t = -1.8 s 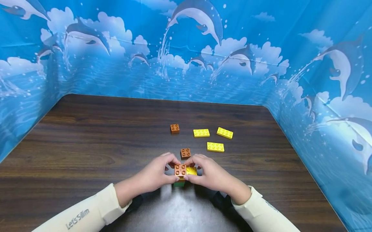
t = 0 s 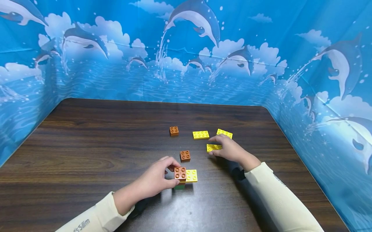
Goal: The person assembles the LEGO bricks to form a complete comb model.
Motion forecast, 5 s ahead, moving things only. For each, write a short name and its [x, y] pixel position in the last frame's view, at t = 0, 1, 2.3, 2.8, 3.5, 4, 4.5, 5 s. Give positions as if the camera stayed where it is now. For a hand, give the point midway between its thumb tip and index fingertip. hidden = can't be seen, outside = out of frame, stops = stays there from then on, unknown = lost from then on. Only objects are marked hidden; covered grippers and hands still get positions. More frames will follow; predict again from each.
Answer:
yellow 2x4 LEGO plate: [214, 148] [215, 149] [209, 147] [203, 152] [193, 164] [190, 168] [188, 170] [186, 171]
right hand: [205, 147] [211, 149] [205, 149] [199, 155] [189, 166] [186, 171] [184, 172] [183, 172]

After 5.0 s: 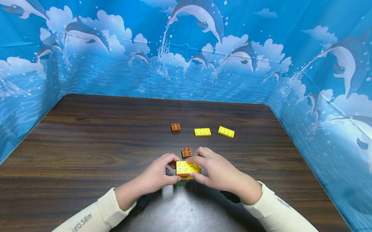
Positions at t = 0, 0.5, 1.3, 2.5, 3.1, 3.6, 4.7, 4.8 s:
right hand: [184, 170] [184, 171] [184, 171] [183, 171] [183, 168] [189, 148] [182, 152] [182, 152]

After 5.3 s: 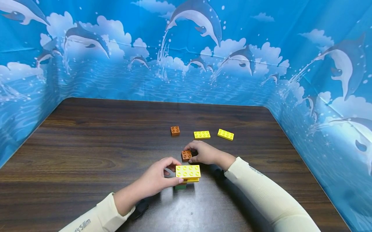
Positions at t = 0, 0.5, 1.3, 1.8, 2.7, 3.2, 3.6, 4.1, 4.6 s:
brown 2x2 LEGO brick: [187, 155] [189, 148] [191, 154] [189, 160] [185, 166] [184, 168] stops
right hand: [182, 156] [185, 150] [187, 156] [184, 162] [181, 168] stops

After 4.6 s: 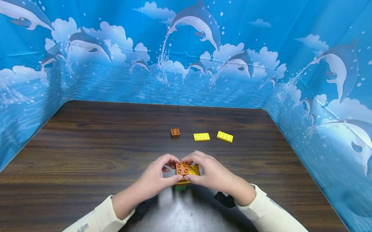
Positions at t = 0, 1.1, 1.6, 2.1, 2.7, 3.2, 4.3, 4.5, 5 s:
right hand: [179, 171] [181, 171] [181, 171] [189, 153] [195, 135] stops

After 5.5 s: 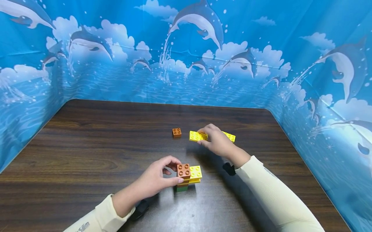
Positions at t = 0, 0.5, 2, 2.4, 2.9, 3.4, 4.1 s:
yellow 2x4 LEGO plate: [198, 137] [198, 141] [190, 166] stops
right hand: [194, 138] [193, 143] [186, 169] stops

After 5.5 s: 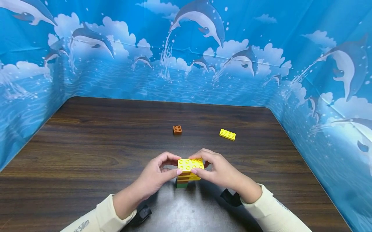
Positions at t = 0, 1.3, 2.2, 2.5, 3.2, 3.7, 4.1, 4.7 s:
brown 2x2 LEGO brick: [177, 130] [177, 130] [177, 130] [178, 129] [178, 128] [178, 128] [176, 124] [174, 119]
left hand: [177, 165] [163, 121] [170, 124] [172, 126] [172, 129] [172, 130] [171, 126] [168, 120]

